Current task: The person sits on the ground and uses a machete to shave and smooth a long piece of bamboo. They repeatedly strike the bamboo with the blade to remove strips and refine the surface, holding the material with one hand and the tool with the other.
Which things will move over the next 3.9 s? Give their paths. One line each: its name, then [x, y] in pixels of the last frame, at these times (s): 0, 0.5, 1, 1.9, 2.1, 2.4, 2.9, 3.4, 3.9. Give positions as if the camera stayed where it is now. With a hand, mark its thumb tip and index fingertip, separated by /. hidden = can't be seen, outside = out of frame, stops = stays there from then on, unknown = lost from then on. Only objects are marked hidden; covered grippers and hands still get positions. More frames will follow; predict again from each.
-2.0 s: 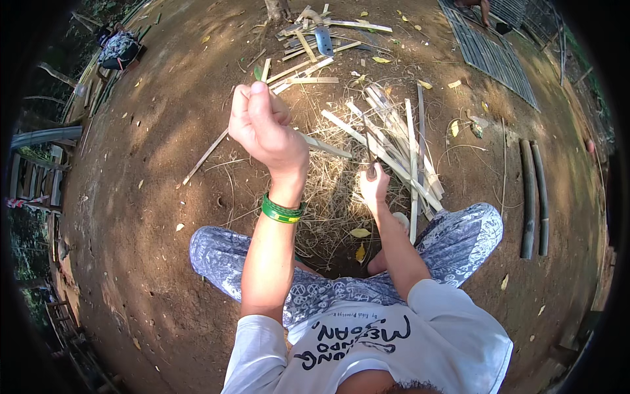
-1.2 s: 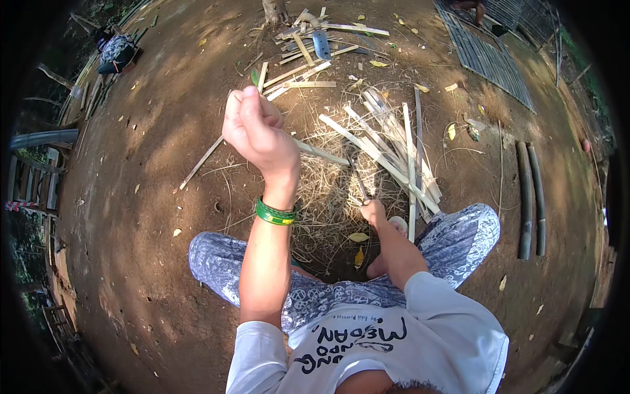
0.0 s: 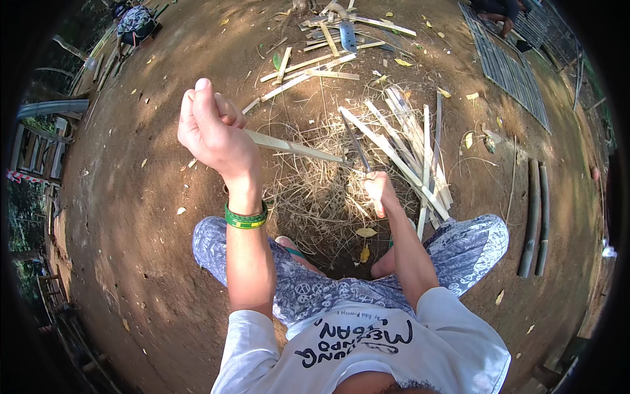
machete: [357, 148] [352, 186] [368, 130] [400, 24] [378, 22] [294, 139] [280, 201] [285, 199] [285, 211]
long bamboo strip: [281, 146] [280, 147] [248, 183] [346, 126] [344, 127] [321, 126] [327, 139] [322, 142] [318, 140]
left hand: [196, 84]/[210, 117] [198, 82]/[213, 115] [66, 271]/[105, 277] [313, 215]/[312, 195] [310, 198]/[318, 180] [306, 176]/[313, 153] [319, 172]/[321, 151] [316, 178]/[314, 155] [309, 184]/[312, 160]
right hand: [363, 182]/[366, 187] [350, 217]/[351, 220] [349, 157]/[342, 161] [368, 80]/[372, 87] [379, 88]/[379, 91] [349, 172]/[359, 168] [345, 197]/[353, 191] [349, 176]/[353, 173] [353, 195]/[357, 187]

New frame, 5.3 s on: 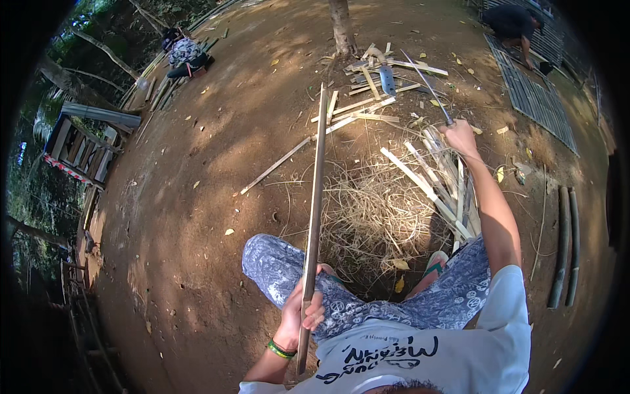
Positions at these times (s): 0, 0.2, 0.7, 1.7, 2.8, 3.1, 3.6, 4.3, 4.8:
machete: [431, 93] [416, 100] [337, 192] [352, 112] [326, 193] [323, 209] [355, 137] [352, 178] [433, 74]
long bamboo strip: [315, 217] [314, 213] [325, 206] [354, 152] [347, 156] [348, 153] [358, 174] [349, 186] [362, 213]
left hand: [310, 290]/[317, 270] [306, 276]/[319, 257] [325, 238]/[320, 213] [353, 206]/[346, 186] [314, 180]/[338, 166] [313, 189]/[343, 169] [344, 207]/[351, 185] [335, 228]/[342, 204] [320, 301]/[337, 279]
right hand: [441, 128]/[449, 132] [434, 135]/[446, 140] [387, 204]/[395, 197] [359, 187]/[363, 188] [377, 212]/[387, 207] [379, 209]/[387, 204] [400, 166]/[409, 167] [410, 173]/[410, 163] [463, 112]/[470, 116]

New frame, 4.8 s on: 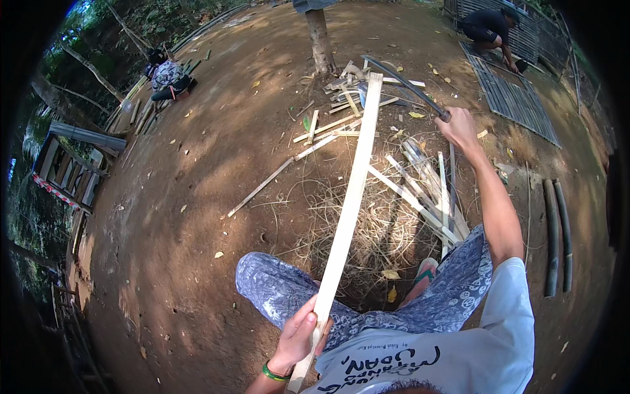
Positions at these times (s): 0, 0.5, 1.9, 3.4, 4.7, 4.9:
machete: [411, 87] [325, 234] [436, 67] [314, 253] [372, 112] [343, 139]
long bamboo strip: [346, 225] [338, 195] [341, 218] [353, 194] [340, 229] [329, 218]
left hand: [311, 312]/[327, 290] [329, 242]/[338, 231] [310, 319]/[328, 304] [340, 221]/[350, 217] [316, 300]/[324, 290] [317, 277]/[322, 266]
right hand: [441, 121]/[447, 125] [381, 232]/[389, 224] [447, 112]/[455, 121] [368, 252]/[373, 244] [408, 137]/[415, 136] [381, 169]/[390, 169]

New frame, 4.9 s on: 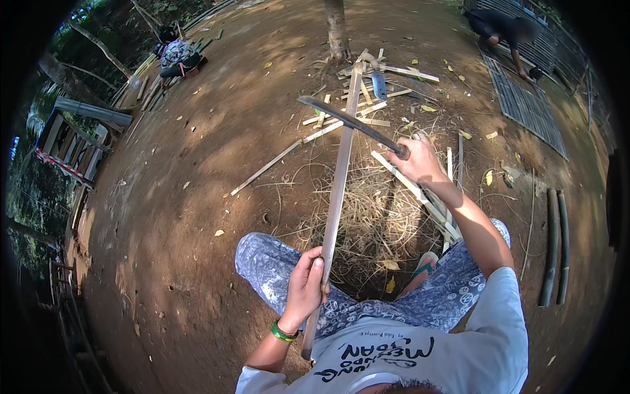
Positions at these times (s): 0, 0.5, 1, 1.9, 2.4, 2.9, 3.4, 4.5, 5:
machete: [354, 123] [327, 199] [349, 179] [370, 144] [386, 115] [446, 77] [319, 234] [334, 208] [360, 150]
long bamboo strip: [336, 202] [343, 192] [355, 210] [361, 211] [360, 212] [352, 212] [347, 200] [347, 223] [352, 220]
left hand: [320, 261]/[325, 250] [326, 244]/[336, 229] [326, 286]/[336, 268] [323, 305]/[333, 289] [324, 299]/[331, 284] [330, 319]/[330, 288] [348, 259]/[350, 245] [349, 302]/[338, 260] [347, 314]/[338, 272]
right hand: [391, 157]/[399, 158] [383, 198]/[384, 191] [409, 169]/[413, 166] [423, 147]/[428, 146] [426, 146]/[430, 145] [451, 119]/[455, 125] [375, 230]/[378, 222] [395, 192]/[398, 187] [412, 174]/[413, 170]

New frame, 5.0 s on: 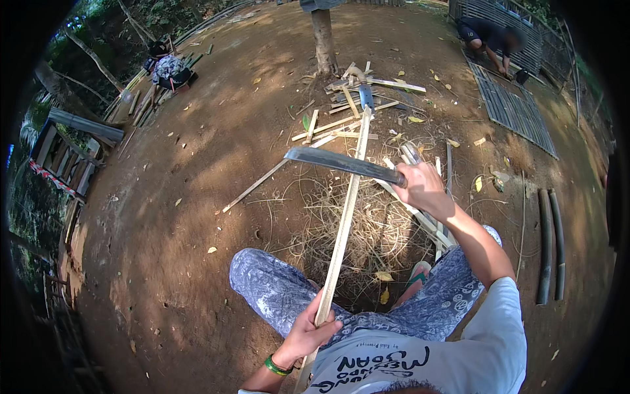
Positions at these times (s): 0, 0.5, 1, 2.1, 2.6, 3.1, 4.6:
machete: [348, 164] [361, 153] [327, 223] [341, 226] [401, 108] [327, 253] [363, 155]
long bamboo strip: [343, 234] [348, 236] [339, 212] [336, 221] [345, 231] [333, 214] [344, 223]
left hand: [341, 327]/[331, 286] [339, 341]/[333, 300] [316, 297]/[331, 281] [317, 306]/[332, 288] [317, 324]/[332, 306] [315, 292]/[331, 273] [318, 315]/[334, 297]
right hand: [400, 186]/[402, 182] [411, 168]/[417, 169] [384, 219]/[389, 213] [399, 193]/[405, 191] [433, 146]/[435, 147] [385, 234]/[388, 221] [412, 178]/[415, 174]

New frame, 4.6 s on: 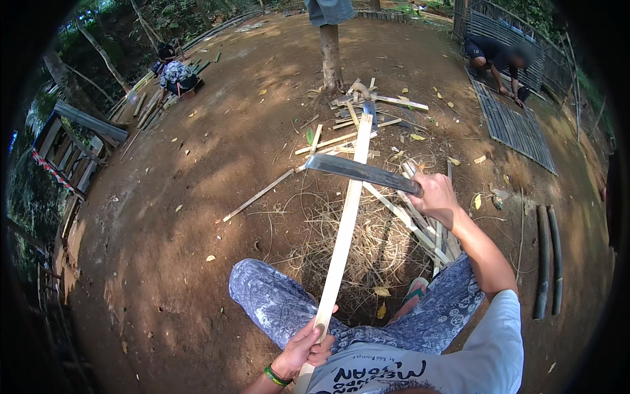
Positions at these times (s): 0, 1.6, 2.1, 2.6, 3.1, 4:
machete: [365, 172] [362, 168] [326, 264] [335, 222] [352, 195] [379, 144]
long bamboo strip: [345, 238] [336, 233] [326, 228] [321, 238] [329, 236] [338, 240]
left hand: [317, 326]/[332, 309] [311, 308]/[331, 290] [308, 302]/[328, 285] [306, 303]/[327, 285] [307, 318]/[329, 302] [310, 326]/[329, 314]
right hand: [412, 196]/[415, 192] [406, 202]/[411, 196] [386, 250]/[388, 241] [395, 228]/[398, 221] [402, 206]/[409, 200] [422, 170]/[426, 169]

